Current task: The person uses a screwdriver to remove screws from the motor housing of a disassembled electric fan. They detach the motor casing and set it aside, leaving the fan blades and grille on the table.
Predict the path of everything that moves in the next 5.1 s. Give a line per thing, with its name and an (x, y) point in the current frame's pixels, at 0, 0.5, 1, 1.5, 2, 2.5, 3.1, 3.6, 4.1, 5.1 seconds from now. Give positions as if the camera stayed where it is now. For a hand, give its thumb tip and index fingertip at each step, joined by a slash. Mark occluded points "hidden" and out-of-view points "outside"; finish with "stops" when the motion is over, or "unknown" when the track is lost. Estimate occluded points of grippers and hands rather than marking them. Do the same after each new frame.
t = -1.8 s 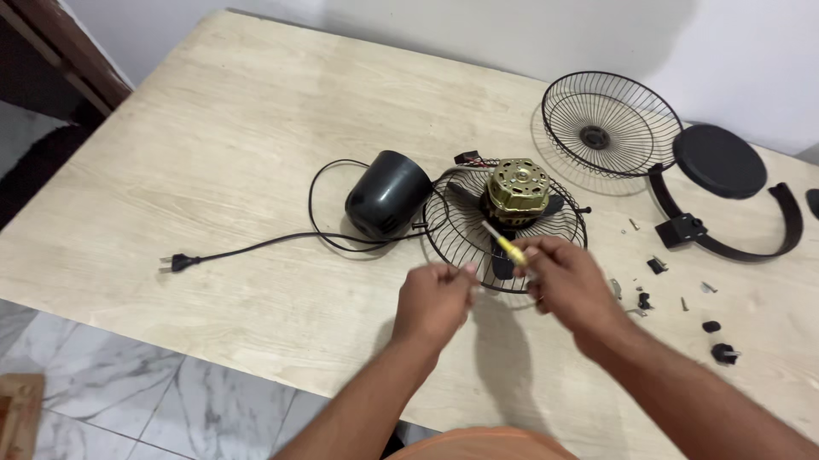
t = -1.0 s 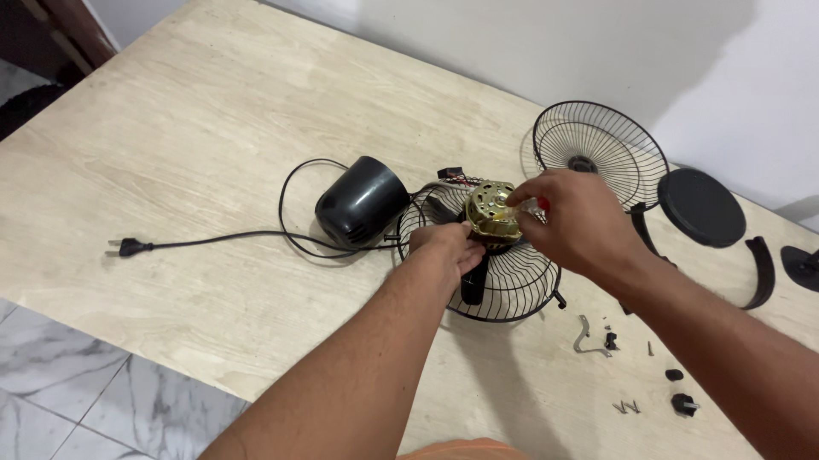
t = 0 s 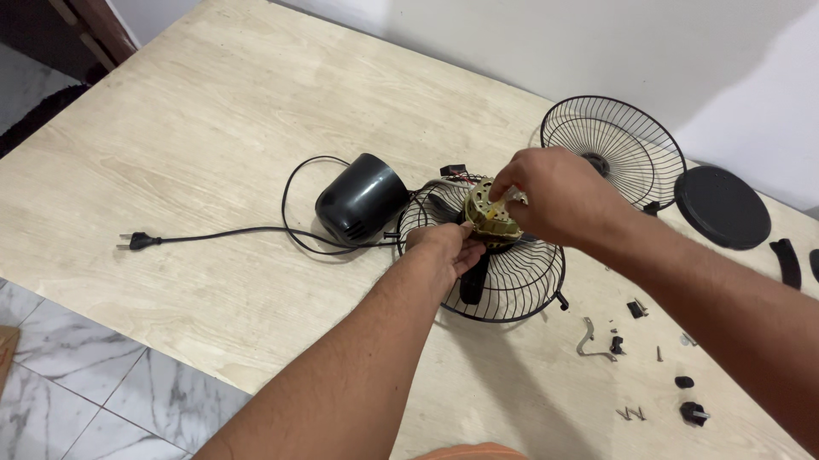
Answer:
yellow screwdriver with red cap: (504, 203) (500, 198) (499, 198) (502, 193) (497, 199) (490, 201) hidden hidden hidden (486, 208)
left hand: (470, 226)/(471, 231) (469, 226)/(472, 233) (467, 227)/(471, 232) (467, 226)/(471, 232) (468, 225)/(471, 232) (470, 224)/(471, 231) (474, 222)/(470, 227) (469, 225)/(472, 232) (473, 227)/(473, 238) (467, 244)/(472, 250)
right hand: (525, 208)/(499, 200) (519, 202)/(497, 195) (506, 211)/(496, 197) (507, 200)/(494, 186) (510, 203)/(496, 192) (500, 188)/(490, 167) (474, 165)/(516, 188) (465, 169)/(483, 172) (468, 185)/(513, 193) (490, 214)/(502, 216)

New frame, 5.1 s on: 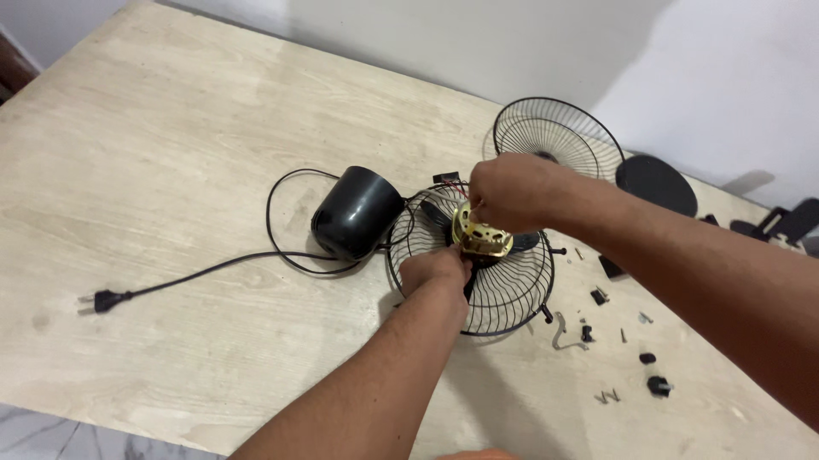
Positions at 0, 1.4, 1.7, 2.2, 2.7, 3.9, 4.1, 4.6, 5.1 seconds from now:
yellow screwdriver with red cap: (473, 212) (637, 297) (607, 259) (568, 250) (588, 242) (525, 222) (522, 222) (517, 222) (513, 233)
brass fan motor with black wire grille and blades: (479, 240) (463, 238) (463, 238) (463, 238) (463, 238) (447, 244) stops
left hand: (455, 248)/(461, 253) (457, 316)/(471, 316) (482, 277)/(499, 293) (515, 275)/(523, 282) (489, 257)/(500, 280) (467, 219)/(459, 226) (469, 217)/(462, 224) (463, 218)/(459, 229) (467, 222)/(453, 225)
right hand: (479, 217)/(489, 218) (618, 295)/(608, 295) (588, 270)/(588, 260) (577, 260)/(571, 259) (566, 261)/(554, 251) (481, 229)/(484, 232) (479, 225)/(481, 232) (474, 229)/(479, 233) (479, 241)/(472, 237)

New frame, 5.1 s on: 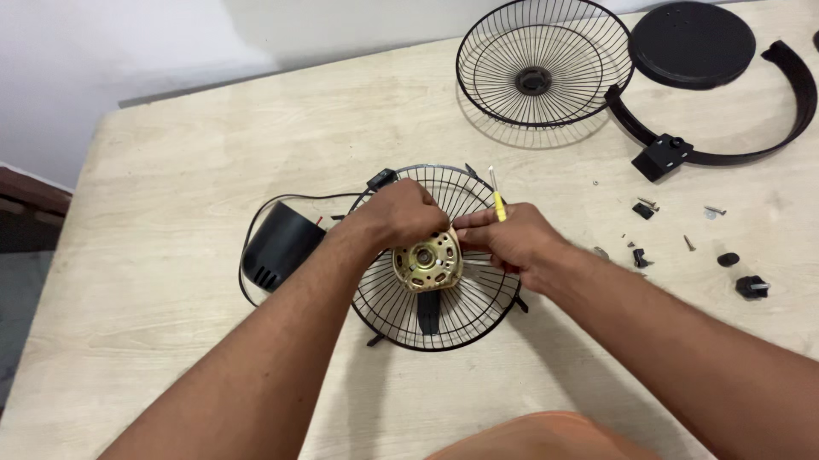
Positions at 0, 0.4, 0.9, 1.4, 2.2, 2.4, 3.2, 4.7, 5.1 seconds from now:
yellow screwdriver with red cap: (500, 210) (497, 216) (495, 213) (554, 202) (603, 159) (540, 176) (474, 207) stops
left hand: (440, 228)/(435, 231) (438, 232)/(433, 229) (438, 235)/(434, 230) (424, 226)/(436, 215) (436, 179)/(435, 181) (459, 187)/(452, 187) (432, 223)/(440, 218) (424, 220)/(435, 216) (435, 222)/(437, 214)
right hand: (466, 237)/(459, 233) (460, 246)/(454, 236) (461, 240)/(458, 233) (525, 218)/(511, 219) (571, 188)/(568, 186) (501, 209)/(499, 204) (457, 235)/(459, 232) (457, 227)/(452, 225) (458, 228)/(457, 224)

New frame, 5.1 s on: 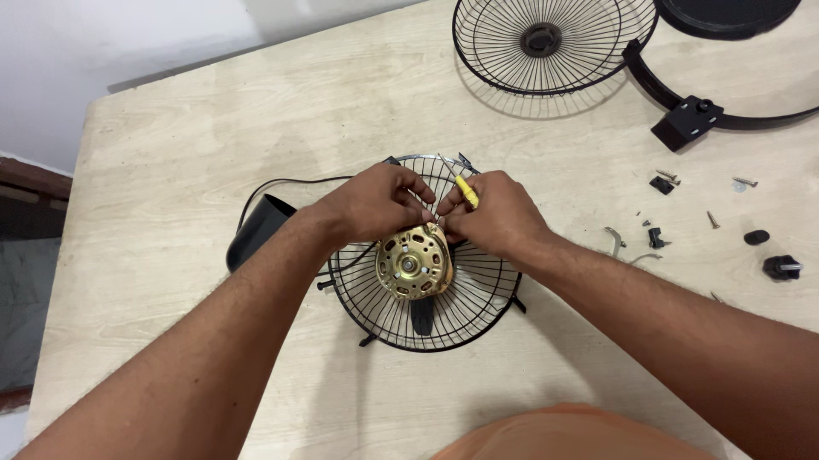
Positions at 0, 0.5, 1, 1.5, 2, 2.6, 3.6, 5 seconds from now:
yellow screwdriver with red cap: (468, 193) (467, 196) (471, 198) (475, 202) (498, 225) (458, 230) (416, 214) (418, 234)
brass fan motor with black wire grille and blades: (416, 262) (413, 263) (412, 262) (405, 262) (402, 269) (391, 269) stops
left hand: (424, 217)/(428, 207) (429, 228)/(431, 207) (430, 253)/(426, 190) (429, 251)/(432, 189) (434, 255)/(438, 193) (431, 248)/(443, 188) (433, 252)/(442, 190) (420, 254)/(433, 197)
right hand: (450, 222)/(450, 218) (445, 227)/(443, 218) (443, 228)/(448, 220) (445, 230)/(453, 219) (487, 242)/(496, 206) (454, 235)/(450, 217) (431, 207)/(423, 189) (397, 244)/(410, 177)

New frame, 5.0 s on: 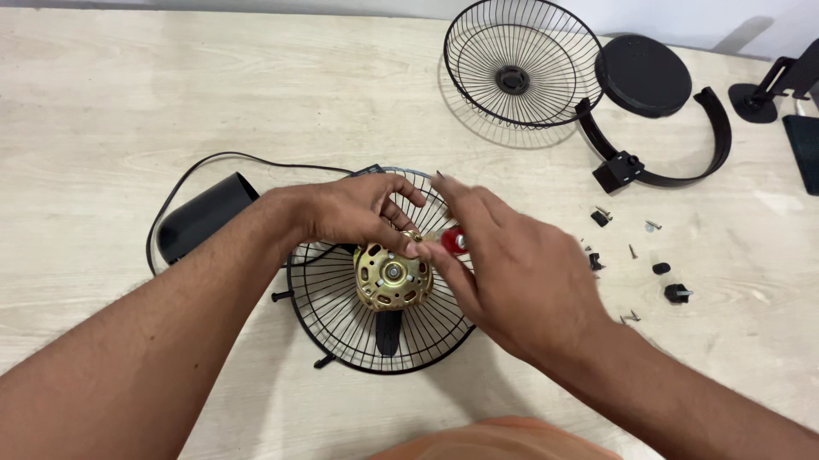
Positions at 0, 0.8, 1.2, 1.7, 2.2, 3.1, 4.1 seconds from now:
yellow screwdriver with red cap: (443, 240) (448, 224) (443, 247) (439, 244) (436, 244) (454, 239) (438, 227)
left hand: (413, 260)/(417, 205) (422, 266)/(417, 207) (418, 263)/(414, 206) (421, 267)/(418, 207) (424, 264)/(416, 206) (426, 263)/(416, 209) (429, 252)/(416, 202)
right hand: (421, 246)/(442, 181) (417, 240)/(446, 212) (440, 258)/(454, 236) (432, 248)/(451, 229) (439, 255)/(453, 236) (437, 229)/(471, 199) (446, 239)/(464, 216)

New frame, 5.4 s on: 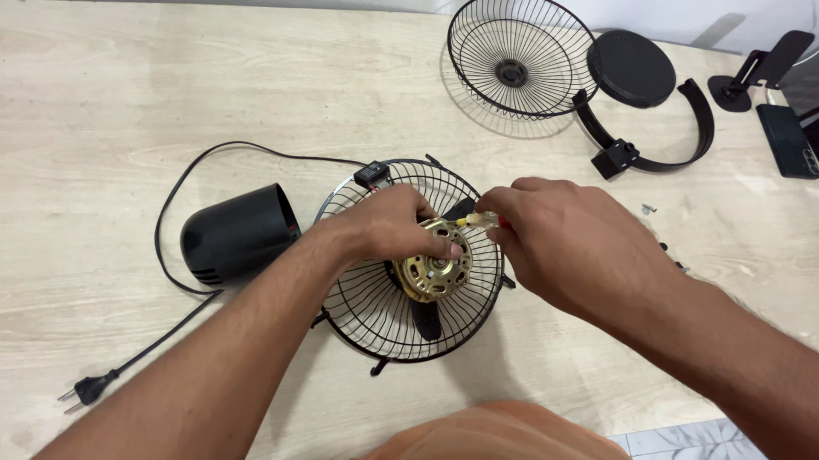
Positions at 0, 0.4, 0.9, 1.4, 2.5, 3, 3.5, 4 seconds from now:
right hand: (492, 231)/(494, 217) (481, 237)/(506, 237) (485, 234)/(496, 218) (474, 239)/(490, 210) (472, 220)/(501, 218) (469, 222)/(493, 210) (475, 234)/(505, 235) (469, 240)/(493, 236)

